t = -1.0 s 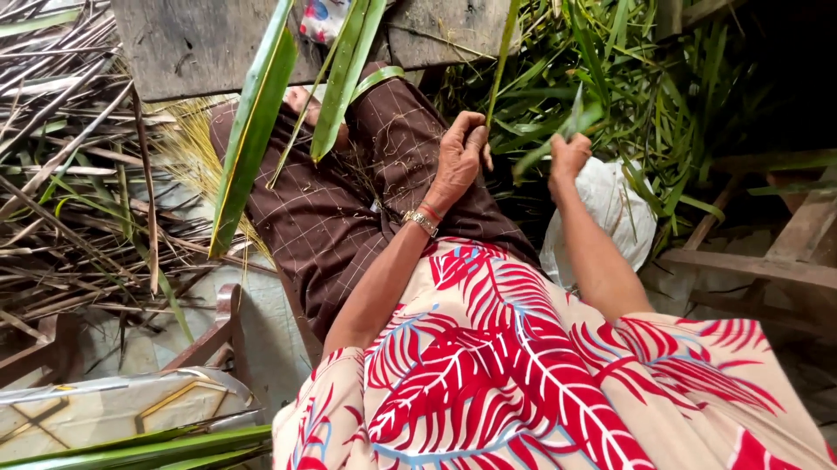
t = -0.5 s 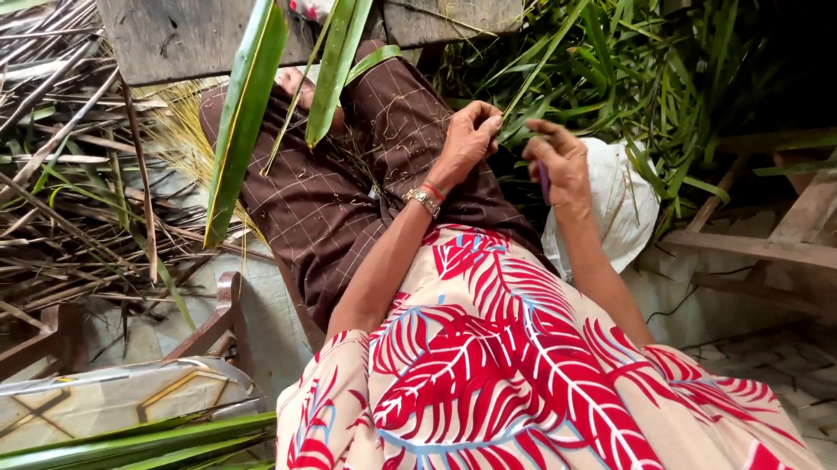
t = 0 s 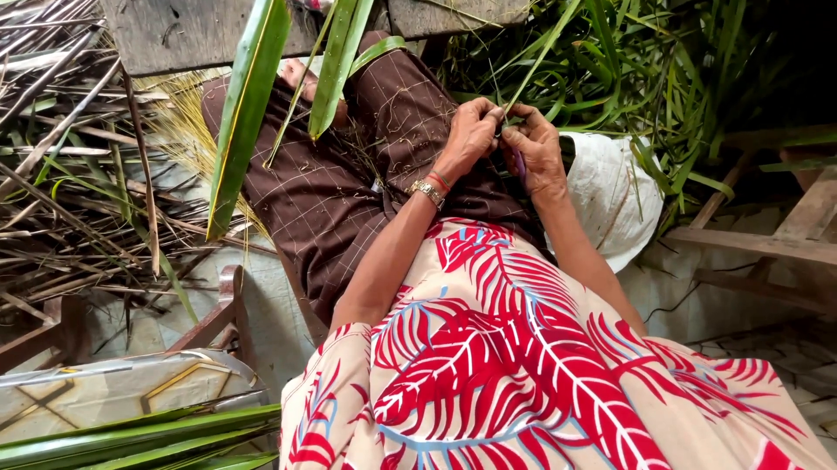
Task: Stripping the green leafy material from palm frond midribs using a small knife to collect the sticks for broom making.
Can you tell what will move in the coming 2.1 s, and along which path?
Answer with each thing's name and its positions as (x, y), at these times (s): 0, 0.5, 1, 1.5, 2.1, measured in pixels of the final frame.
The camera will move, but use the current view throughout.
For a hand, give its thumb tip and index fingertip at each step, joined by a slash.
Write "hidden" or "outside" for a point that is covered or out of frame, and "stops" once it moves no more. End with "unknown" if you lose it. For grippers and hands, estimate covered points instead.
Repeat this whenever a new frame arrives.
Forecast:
small purple-handled knife: (515, 154) (519, 152) (514, 144) (519, 128) (524, 108)
left hand: (499, 110)/(504, 117) (501, 112)/(505, 121) (499, 116)/(502, 122) (493, 125)/(495, 131) (453, 174)/(447, 185)
right hand: (503, 130)/(507, 109) (503, 131)/(509, 114) (504, 116)/(506, 105) (515, 89)/(511, 80) (529, 67)/(528, 65)

